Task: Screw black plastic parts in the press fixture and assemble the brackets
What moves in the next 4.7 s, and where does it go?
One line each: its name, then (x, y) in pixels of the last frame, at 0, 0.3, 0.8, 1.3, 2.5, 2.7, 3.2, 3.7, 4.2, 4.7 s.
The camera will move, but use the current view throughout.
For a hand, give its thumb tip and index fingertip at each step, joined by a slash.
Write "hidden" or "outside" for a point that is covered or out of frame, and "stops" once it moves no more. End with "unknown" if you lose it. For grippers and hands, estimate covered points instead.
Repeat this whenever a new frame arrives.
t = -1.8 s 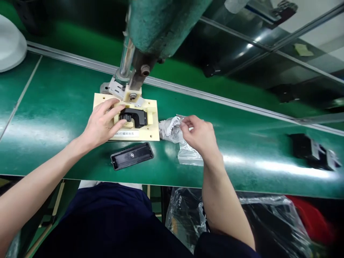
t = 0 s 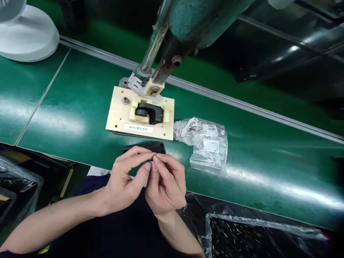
small metal retaining clip: (153, 158) (145, 154) (146, 158) (148, 150) (149, 95) (152, 97) (150, 96) stops
left hand: (150, 163)/(164, 160) (146, 153)/(147, 157) (147, 156)/(152, 162) (145, 149)/(149, 154) (151, 97)/(145, 99) (152, 99)/(146, 101) (151, 98)/(145, 97) (153, 101)/(152, 88) (153, 95)/(146, 88) (152, 95)/(147, 90)
right hand: (155, 163)/(153, 155) (150, 163)/(143, 157) (147, 159)/(142, 162) (149, 151)/(147, 154) (158, 103)/(155, 104) (156, 98)/(152, 100) (149, 97)/(148, 103) (150, 96)/(147, 100) (153, 94)/(157, 99) (153, 95)/(154, 96)

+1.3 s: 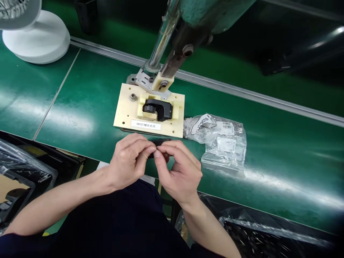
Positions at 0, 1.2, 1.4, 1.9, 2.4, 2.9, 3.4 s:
small metal retaining clip: (156, 147) (157, 91) (161, 93) (158, 92) stops
left hand: (152, 145)/(157, 151) (159, 93)/(153, 95) (161, 94)/(154, 98) (159, 94)/(153, 93) (161, 97)/(160, 84) (162, 91)/(154, 84) (160, 90)/(155, 86)
right hand: (157, 148)/(155, 151) (166, 98)/(163, 100) (164, 94)/(160, 96) (157, 93)/(156, 99) (159, 92)/(155, 96) (161, 90)/(165, 95) (161, 91)/(162, 92)

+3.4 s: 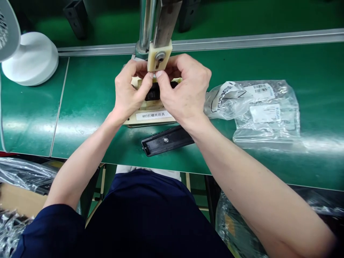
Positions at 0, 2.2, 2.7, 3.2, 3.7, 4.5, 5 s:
black ribbed plastic clamp bracket: (160, 87) (160, 87) (160, 87) (160, 87) (160, 87) (174, 91) (210, 145)
black knob with screw: (153, 94) (153, 94) (153, 94) (153, 94) (153, 94) (161, 92) hidden
long black plastic bracket housing: (168, 140) (168, 140) (168, 140) (168, 140) (170, 141) (132, 166) (140, 160)
left hand: (157, 71)/(151, 70) (146, 79)/(143, 66) (144, 86)/(140, 76) (124, 119)/(121, 117) (164, 155)/(160, 139) (127, 158)/(138, 164) (145, 168)/(141, 154)

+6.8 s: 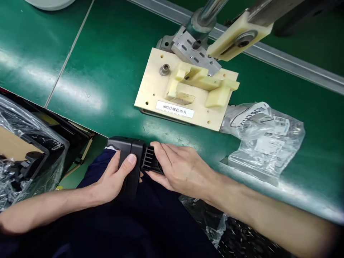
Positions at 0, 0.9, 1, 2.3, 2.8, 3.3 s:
black ribbed plastic clamp bracket: (152, 159) (143, 166) (142, 163) (210, 172) outside outside
long black plastic bracket housing: (129, 165) (127, 164) (125, 160) (173, 162) outside outside
left hand: (135, 152)/(137, 160) (133, 145)/(136, 149) (131, 144)/(135, 148) (156, 166)/(159, 146) (157, 162)/(166, 154) (166, 162)/(168, 153)
right hand: (145, 165)/(148, 146) (140, 167)/(141, 152) (140, 166)/(139, 151) (211, 229)/(197, 176) outside outside

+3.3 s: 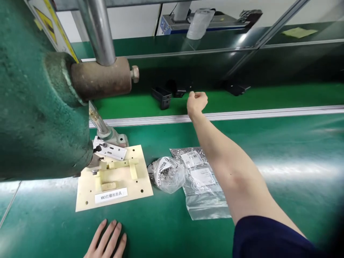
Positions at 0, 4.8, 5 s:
black knob with screw: hidden (201, 195) outside
left hand: (126, 252)/(126, 233) outside outside/(65, 248)
right hand: (187, 93)/(188, 93) (189, 193)/(187, 189) outside

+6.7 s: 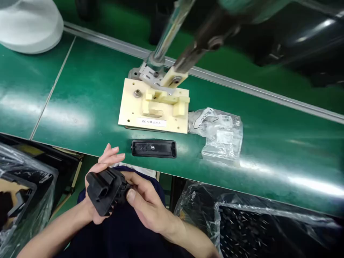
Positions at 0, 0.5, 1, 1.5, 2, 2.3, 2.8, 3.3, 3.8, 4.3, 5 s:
black ribbed plastic clamp bracket: (105, 190) (181, 163) (195, 115) (167, 106) (173, 107) stops
black knob with screw: (128, 192) (204, 178) (197, 111) (156, 106) (161, 107) stops
small metal retaining clip: hidden hidden hidden hidden hidden hidden (211, 125) (225, 123) (203, 141) (187, 133) (177, 134)
left hand: (112, 193)/(112, 161) (168, 179)/(168, 146) (164, 150)/(165, 130) (156, 107)/(159, 96) (157, 110)/(161, 101) (155, 162)/(163, 145) (143, 153)/(154, 140) (153, 149)/(165, 143) (191, 143)/(198, 145) (182, 136)/(189, 140) (171, 135)/(169, 144)
right hand: (128, 194)/(113, 177) (195, 183)/(234, 159) (209, 110)/(204, 105) (178, 100)/(178, 92) (215, 123)/(210, 125) (201, 126)/(198, 129) (213, 125)/(209, 128) (224, 124)/(222, 121) (206, 140)/(212, 131) (183, 143)/(201, 130) (179, 135)/(179, 142)

